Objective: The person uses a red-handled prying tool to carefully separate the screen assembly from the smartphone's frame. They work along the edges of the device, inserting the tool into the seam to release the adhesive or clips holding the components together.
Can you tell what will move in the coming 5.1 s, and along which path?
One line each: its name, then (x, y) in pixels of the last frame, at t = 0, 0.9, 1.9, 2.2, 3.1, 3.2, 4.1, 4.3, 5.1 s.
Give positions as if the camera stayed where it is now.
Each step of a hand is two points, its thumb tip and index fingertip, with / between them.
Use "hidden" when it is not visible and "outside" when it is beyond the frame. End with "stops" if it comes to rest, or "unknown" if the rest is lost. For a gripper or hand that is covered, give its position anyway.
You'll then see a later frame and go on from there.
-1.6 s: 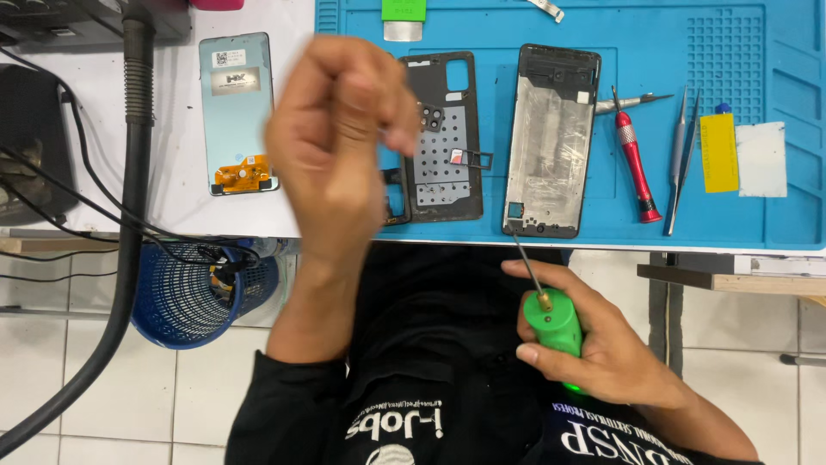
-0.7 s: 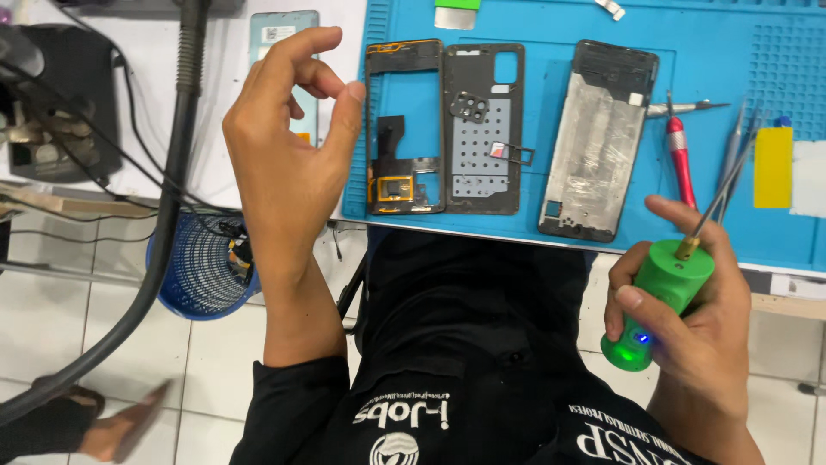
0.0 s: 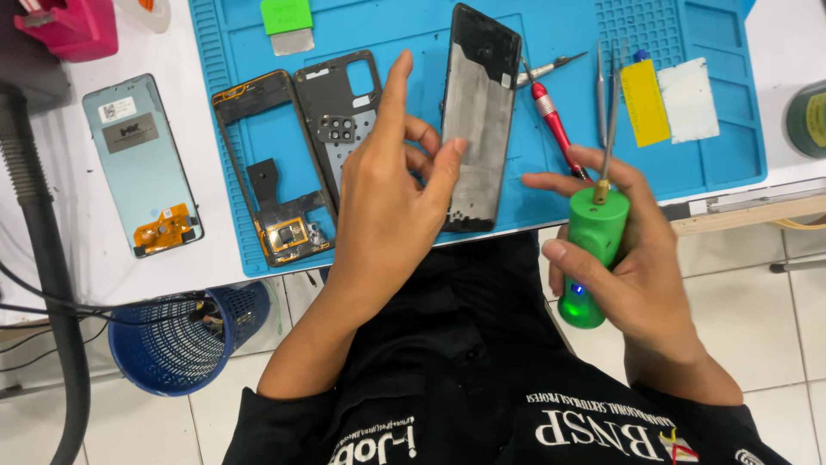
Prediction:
black phone frame with silver plate: (480, 119) (361, 84) (353, 253) (379, 263) (341, 240) (334, 231) (326, 256) (317, 264) (334, 260)
green rotary glue remover tool: (592, 245) (681, 102) stops
red-handled prying tool: (552, 123) (559, 121) (515, 212) (517, 207) (526, 213) (524, 214) (536, 236) (523, 243) (530, 241)
left hand: (457, 144)/(404, 55) (353, 80)/(408, 39) (394, 265)/(345, 201) (426, 256)/(365, 225) (364, 253)/(343, 189) (352, 246)/(336, 179) (341, 270)/(336, 203) (343, 276)/(329, 209) (362, 273)/(347, 213)
right hand: (543, 244)/(571, 157) (533, 124)/(573, 114) (495, 215)/(487, 157) (487, 208)/(477, 152) (494, 214)/(475, 165) (496, 221)/(475, 170) (508, 234)/(479, 188) (507, 245)/(479, 188) (508, 234)/(480, 187)

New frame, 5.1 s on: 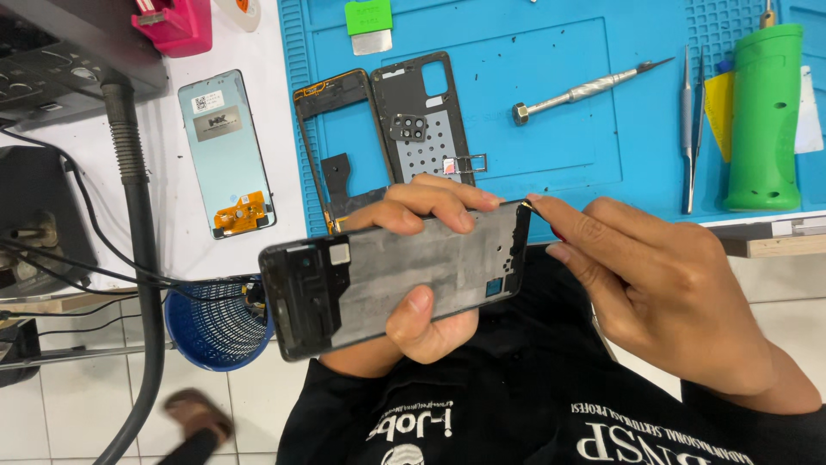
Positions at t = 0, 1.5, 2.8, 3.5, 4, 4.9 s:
black phone frame with silver plate: (399, 275) (423, 210) (424, 207) (426, 202) (428, 193) (429, 191)
red-handled prying tool: (587, 257) (624, 211) hidden hidden hidden hidden
left hand: (423, 288)/(411, 227) (444, 205)/(399, 115) (425, 202)/(350, 153) (423, 196)/(351, 147) (428, 185)/(353, 136) (430, 184)/(357, 133)
right hand: (563, 249)/(538, 200) (583, 201)/(576, 143) (558, 252)/(532, 197) (560, 253)/(532, 196) (560, 241)/(531, 190) (559, 240)/(530, 190)

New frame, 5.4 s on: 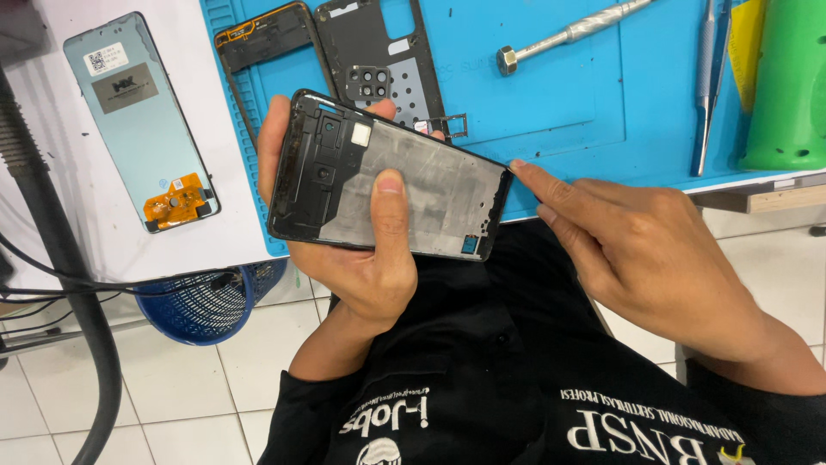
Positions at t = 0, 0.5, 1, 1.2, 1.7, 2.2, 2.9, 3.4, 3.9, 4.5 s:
right hand: (553, 220)/(517, 160) (557, 220)/(517, 159) (557, 223)/(518, 160) (557, 219)/(516, 160) (552, 218)/(514, 161) (551, 217)/(511, 157) (551, 217)/(512, 161) (549, 213)/(510, 159) (542, 208)/(502, 159) (539, 210)/(503, 159)

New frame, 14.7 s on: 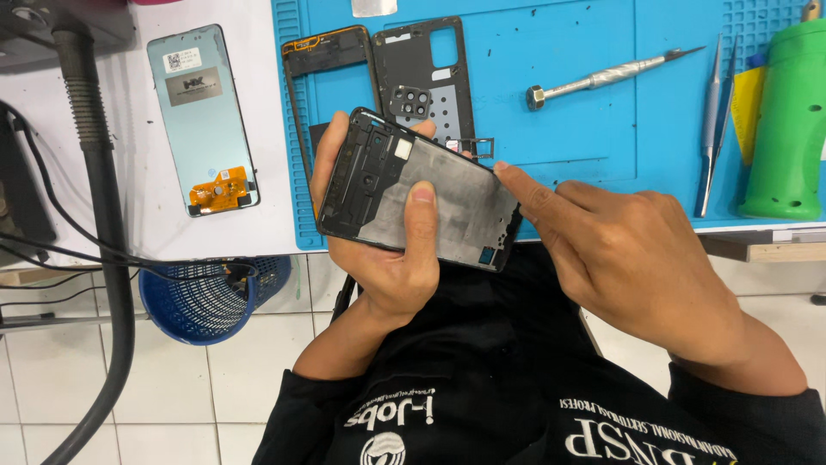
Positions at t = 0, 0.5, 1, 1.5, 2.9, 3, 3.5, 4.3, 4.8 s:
black phone frame with silver plate: (419, 192) (421, 193) (419, 195) (421, 195) (407, 206) (407, 206) (427, 186) (413, 193) (441, 196)
red-handled prying tool: hidden hidden hidden hidden (685, 183) (678, 199) (627, 204) (669, 196) (639, 192)
left hand: (424, 187)/(346, 128) (425, 187)/(344, 127) (424, 188)/(343, 129) (425, 189)/(342, 128) (390, 189)/(301, 91) (385, 189)/(289, 93) (425, 165)/(341, 46) (406, 178)/(297, 48) (450, 182)/(375, 40)
right hand: (547, 221)/(503, 167) (539, 214)/(496, 162) (538, 213)/(492, 163) (537, 207)/(493, 164) (624, 174)/(653, 158) (599, 191)/(605, 172) (574, 189)/(585, 219) (614, 213)/(587, 195) (578, 201)/(614, 242)

